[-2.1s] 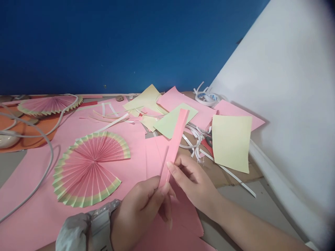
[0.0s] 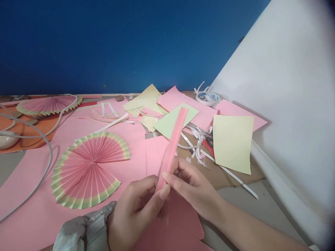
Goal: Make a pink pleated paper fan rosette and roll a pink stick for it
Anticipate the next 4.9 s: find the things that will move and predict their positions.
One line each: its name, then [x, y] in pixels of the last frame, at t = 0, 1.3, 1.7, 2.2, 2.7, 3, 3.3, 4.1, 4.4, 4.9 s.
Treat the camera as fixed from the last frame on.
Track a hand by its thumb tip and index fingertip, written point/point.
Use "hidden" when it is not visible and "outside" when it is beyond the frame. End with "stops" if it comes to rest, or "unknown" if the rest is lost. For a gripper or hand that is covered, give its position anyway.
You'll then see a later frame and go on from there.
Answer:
folded pink paper strip: [172, 150] [197, 155] [212, 145] [182, 161] [182, 161] [181, 168] [183, 167] [211, 137] [169, 182] [173, 174]
left hand: [169, 184]/[166, 210] [167, 182]/[168, 203] [152, 180]/[162, 202] [168, 183]/[167, 214] [168, 185]/[166, 215] [169, 185]/[166, 216] [171, 188]/[167, 221] [162, 182]/[161, 206] [161, 178]/[163, 195] [177, 199]/[172, 205]
right hand: [162, 175]/[173, 182] [181, 156]/[191, 182] [195, 146]/[200, 171] [165, 169]/[174, 191] [181, 151]/[193, 170] [199, 139]/[208, 155] [211, 131]/[220, 149] [201, 136]/[206, 158] [165, 182]/[175, 197] [173, 160]/[176, 169]

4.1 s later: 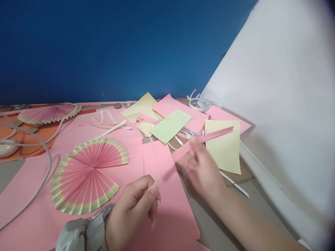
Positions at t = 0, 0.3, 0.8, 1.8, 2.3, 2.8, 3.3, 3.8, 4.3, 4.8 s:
folded pink paper strip: [200, 141] [165, 182] [168, 175] [176, 210] [179, 210] [200, 198] [164, 161] [162, 155] [153, 154] [152, 156]
left hand: [159, 183]/[158, 206] [157, 179]/[160, 196] [173, 198]/[168, 206] unknown
right hand: [192, 140]/[197, 160] [160, 182]/[170, 197] [167, 162]/[170, 171] [167, 199]/[180, 200] [165, 193]/[174, 198] [158, 203]/[160, 183] [161, 179]/[171, 189] [165, 183]/[171, 191] [167, 185]/[175, 191] [168, 186]/[176, 190]

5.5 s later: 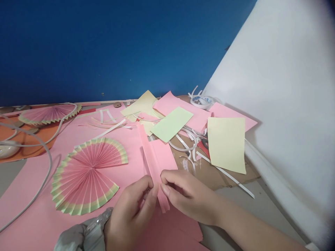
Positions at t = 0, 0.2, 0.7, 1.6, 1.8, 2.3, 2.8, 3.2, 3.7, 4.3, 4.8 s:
folded pink paper strip: [153, 166] [154, 167] [157, 174] [158, 183] [157, 180] [161, 192] [160, 192] [163, 200] [163, 199] [165, 206] [168, 209]
left hand: [158, 187]/[156, 206] [155, 189]/[151, 206] [156, 186]/[152, 205] [155, 185]/[150, 203] [154, 190]/[151, 205] [156, 186]/[153, 203] [156, 191]/[153, 205] [157, 185]/[152, 205] [156, 193]/[156, 206] [158, 188]/[154, 207] [158, 194]/[156, 210]
right hand: [167, 189]/[172, 201] [166, 190]/[174, 196] [166, 183]/[178, 194] [166, 189]/[177, 196] [167, 191]/[174, 198] [166, 189]/[179, 198] [167, 193]/[173, 199] [166, 189]/[177, 196] [168, 194]/[175, 202] [166, 190]/[176, 197] [165, 188]/[176, 197]

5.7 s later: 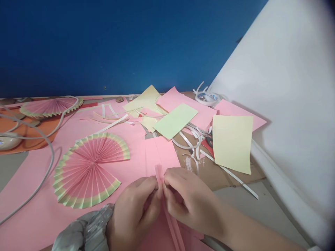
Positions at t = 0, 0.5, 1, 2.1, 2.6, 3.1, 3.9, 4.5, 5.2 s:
folded pink paper strip: [169, 212] [168, 212] [170, 214] [167, 219] [168, 220] [170, 221] [173, 215] [177, 218] [179, 216]
left hand: [160, 189]/[157, 205] [160, 184]/[153, 204] [159, 185]/[154, 204] [159, 186]/[154, 204] [159, 183]/[157, 199] [159, 189]/[154, 202] [157, 176]/[159, 192] [158, 181]/[163, 198] [158, 174]/[158, 180]
right hand: [168, 189]/[178, 196] [169, 189]/[178, 196] [168, 189]/[175, 197] [169, 188]/[179, 195] [168, 188]/[177, 196] [169, 187]/[175, 195] [160, 179]/[170, 188] [157, 184]/[174, 191] [159, 191]/[167, 197]

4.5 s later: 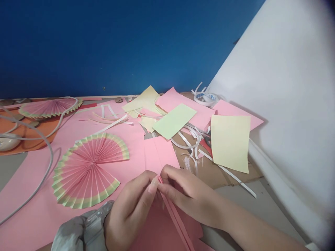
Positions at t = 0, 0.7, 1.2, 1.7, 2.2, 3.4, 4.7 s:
folded pink paper strip: [175, 216] [178, 215] [182, 203] [183, 201] [181, 202] [174, 195] [165, 185]
left hand: [157, 181]/[162, 197] [157, 174]/[157, 180] [153, 168]/[154, 180] [156, 169]/[153, 184] [158, 170]/[152, 187] [155, 167]/[150, 182] [157, 166]/[155, 195]
right hand: [156, 184]/[173, 190] [158, 191]/[166, 196] [156, 186]/[166, 192] [157, 179]/[164, 191] [157, 179]/[163, 192] [155, 182]/[164, 192] [157, 177]/[164, 188]

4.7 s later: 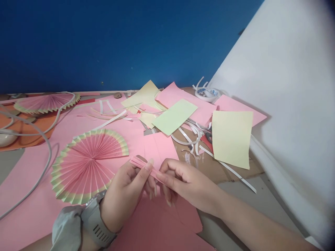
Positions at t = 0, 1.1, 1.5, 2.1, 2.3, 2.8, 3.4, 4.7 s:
folded pink paper strip: [165, 181] [165, 184] [164, 183] [157, 182] [155, 179] [147, 178] [142, 176] [150, 171]
left hand: [157, 162]/[154, 191] [139, 156]/[154, 172] [154, 164]/[149, 179] [156, 168]/[144, 198] [153, 166]/[141, 199] [154, 167]/[146, 206] [155, 170]/[150, 195] [152, 170]/[153, 197]
right hand: [157, 173]/[164, 184] [157, 179]/[165, 187] [157, 176]/[165, 187] [157, 179]/[165, 189] [158, 177]/[168, 188] [160, 174]/[169, 189] [159, 178]/[169, 185] [159, 172]/[164, 188]

